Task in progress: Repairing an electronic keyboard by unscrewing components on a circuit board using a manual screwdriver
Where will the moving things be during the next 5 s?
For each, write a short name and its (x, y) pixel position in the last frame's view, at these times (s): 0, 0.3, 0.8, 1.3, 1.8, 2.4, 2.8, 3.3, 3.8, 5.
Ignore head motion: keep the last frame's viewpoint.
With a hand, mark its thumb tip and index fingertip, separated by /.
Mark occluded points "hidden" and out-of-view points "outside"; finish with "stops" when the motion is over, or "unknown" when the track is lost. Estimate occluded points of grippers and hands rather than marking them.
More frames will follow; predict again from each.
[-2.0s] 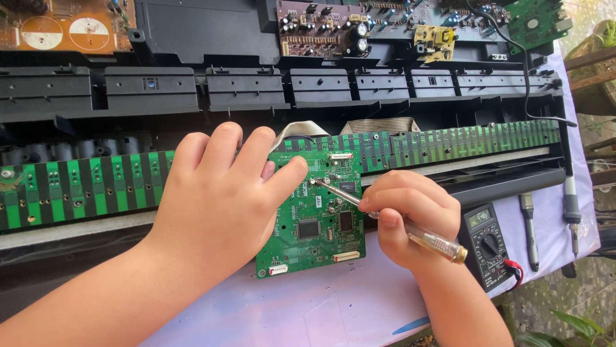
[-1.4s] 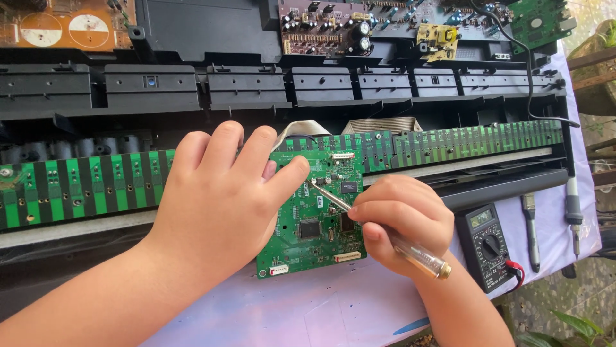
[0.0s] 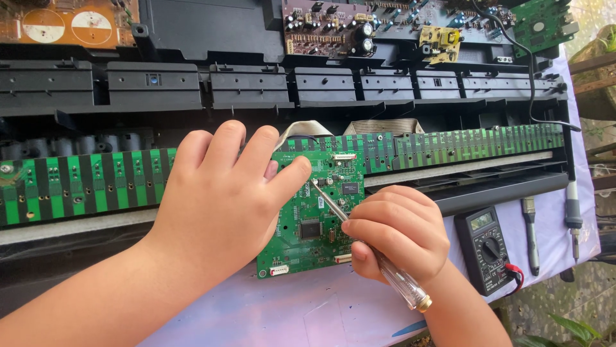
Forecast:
clear-handled tester screwdriver with brass cap: (375, 251) (376, 253) (399, 222) (393, 211) (398, 203) (400, 207) (395, 218) (393, 217) (399, 221) (425, 234)
right hand: (357, 247)/(348, 229) (360, 250)/(350, 234) (397, 212)/(372, 210) (395, 198)/(368, 203) (404, 186)/(368, 195) (411, 189)/(373, 198) (401, 210)/(367, 208) (396, 210)/(364, 205) (408, 211)/(371, 211) (436, 219)/(389, 225)

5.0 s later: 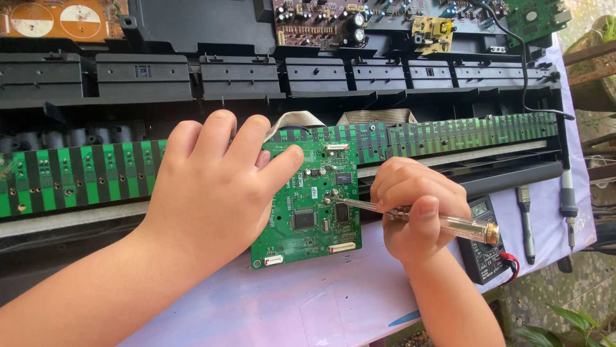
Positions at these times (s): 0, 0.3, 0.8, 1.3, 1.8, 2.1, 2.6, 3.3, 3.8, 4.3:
clear-handled tester screwdriver with brass cap: (418, 217) (416, 214) (415, 208) (414, 209) (427, 205) (419, 203) (409, 235) (401, 249) (407, 235) (409, 228)
right hand: (428, 200)/(383, 211) (425, 196)/(380, 209) (426, 187)/(383, 202) (424, 187)/(382, 204) (438, 183)/(394, 200) (434, 182)/(387, 197) (408, 235)/(379, 220) (394, 264)/(376, 231) (413, 243)/(375, 221) (416, 227)/(376, 215)

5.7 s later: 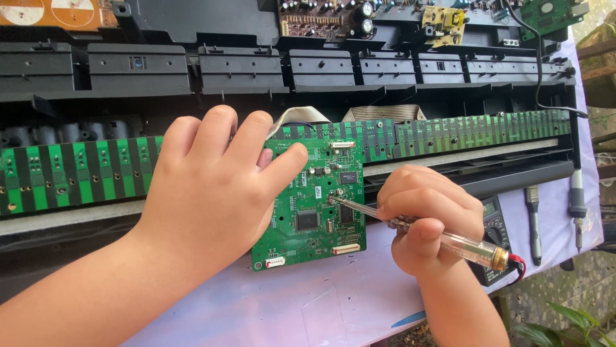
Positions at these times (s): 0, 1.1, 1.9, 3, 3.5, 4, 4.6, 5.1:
clear-handled tester screwdriver with brass cap: (420, 229) (422, 250) (429, 269) (431, 249) (425, 244) (425, 259) (421, 263) (404, 268)
right hand: (431, 228)/(387, 217) (425, 254)/(387, 233) (415, 271)/(388, 251) (422, 252)/(394, 228) (422, 241)/(392, 228) (421, 259)/(388, 242) (413, 268)/(381, 248) (392, 279)/(367, 253)

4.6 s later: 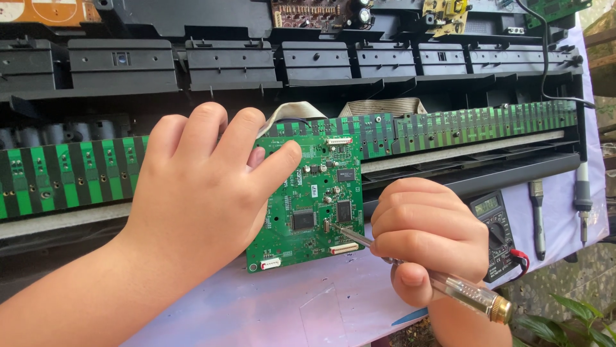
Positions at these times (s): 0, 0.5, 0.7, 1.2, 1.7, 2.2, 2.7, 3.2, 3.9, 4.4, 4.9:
clear-handled tester screwdriver with brass cap: (420, 268) (402, 274) (404, 277) (405, 255) (373, 283) (385, 285) (439, 265) (438, 266) (432, 268) (442, 266) (423, 303)
right hand: (410, 276)/(378, 250) (388, 288)/(364, 256) (393, 292)/(363, 256) (389, 251)/(367, 241) (357, 307)/(340, 265) (371, 306)/(348, 268) (418, 255)/(396, 253) (411, 257)/(397, 260) (412, 264)/(390, 264) (423, 261)/(397, 264) (400, 318)/(380, 290)

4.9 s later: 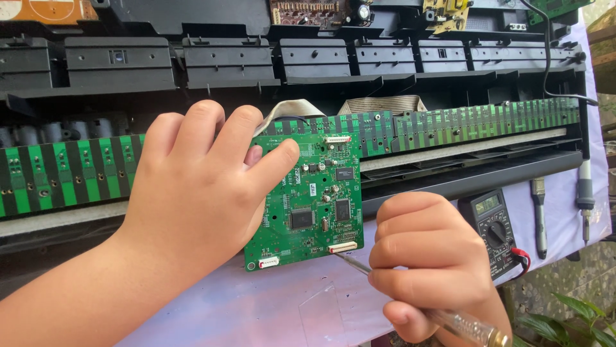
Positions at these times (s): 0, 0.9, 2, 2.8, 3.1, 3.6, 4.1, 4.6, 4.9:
clear-handled tester screwdriver with brass cap: (422, 301) (398, 284) (400, 283) (361, 285) (346, 308) (360, 303) (361, 277) (348, 258) (345, 260)
left hand: (233, 153)/(272, 153) (229, 149)/(262, 161) (234, 148)/(270, 155) stops
right hand: (397, 316)/(379, 288) (382, 300)/(357, 271) (385, 294)/(357, 270) (342, 297)/(318, 282) (326, 331)/(308, 295) (349, 324)/(319, 291) (346, 290)/(325, 266) (326, 257)/(318, 247) (325, 267)/(315, 251)

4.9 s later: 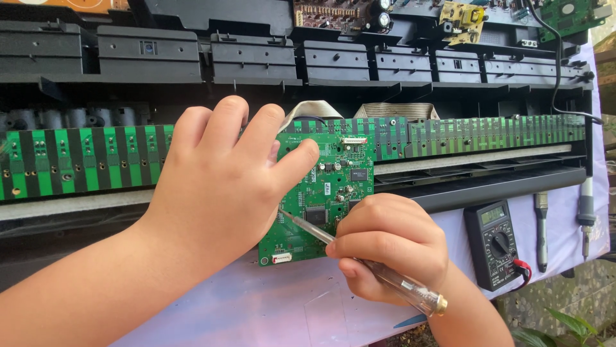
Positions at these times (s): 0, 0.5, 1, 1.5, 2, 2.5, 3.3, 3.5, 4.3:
clear-handled tester screwdriver with brass cap: (363, 258) (354, 260) (349, 274) (351, 282) (347, 291) (347, 287) (349, 249) (344, 249) (351, 253)
left hand: (252, 149)/(291, 156) (254, 146)/(290, 156) (253, 145)/(289, 156) (255, 145)/(291, 155) (253, 145)/(290, 156) (255, 145)/(293, 154) (257, 142)/(292, 152) (258, 144)/(289, 154) (246, 155)/(305, 134)
right hand: (344, 263)/(332, 248) (337, 250)/(324, 246) (334, 268)/(322, 258) (335, 275)/(324, 264) (332, 289)/(320, 274) (328, 283)/(318, 271) (326, 246)/(321, 234) (320, 244)/(317, 230) (326, 253)/(322, 234)

